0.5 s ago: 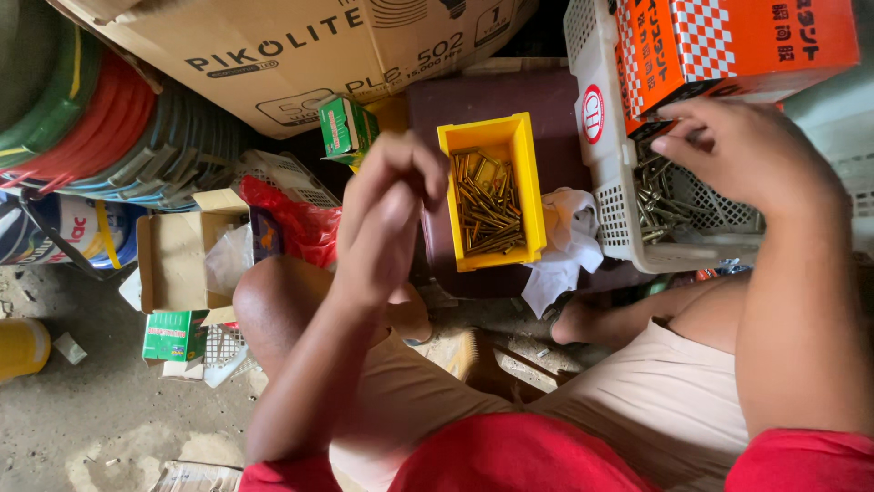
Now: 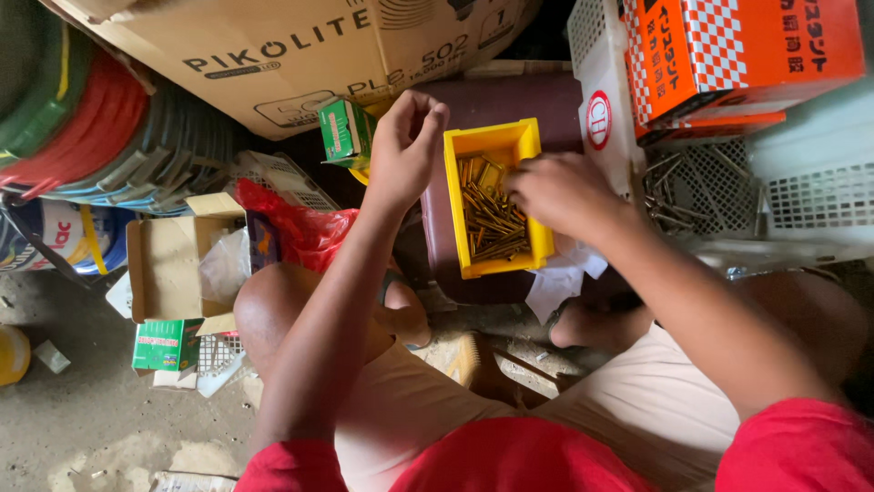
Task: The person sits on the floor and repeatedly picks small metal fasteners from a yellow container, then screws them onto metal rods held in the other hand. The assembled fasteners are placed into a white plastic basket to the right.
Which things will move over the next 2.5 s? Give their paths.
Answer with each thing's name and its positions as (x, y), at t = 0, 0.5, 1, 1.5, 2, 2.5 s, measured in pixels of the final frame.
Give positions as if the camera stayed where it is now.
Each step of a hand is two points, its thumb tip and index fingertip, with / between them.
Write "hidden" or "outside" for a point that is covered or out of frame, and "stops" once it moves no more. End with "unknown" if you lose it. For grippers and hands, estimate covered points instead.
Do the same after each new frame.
small brass anchor bolt: hidden hidden hidden (504, 183) (567, 196) (586, 176)
left hand: (439, 108)/(445, 117) (434, 105)/(430, 121) (435, 107)/(427, 125) (468, 134)/(455, 136) (509, 166)/(505, 160) (499, 181)/(495, 182)
right hand: (516, 198)/(518, 201) (490, 176)/(498, 183) (493, 190)/(500, 201) (505, 193)/(528, 185) (570, 208)/(554, 182) (590, 174)/(573, 176)

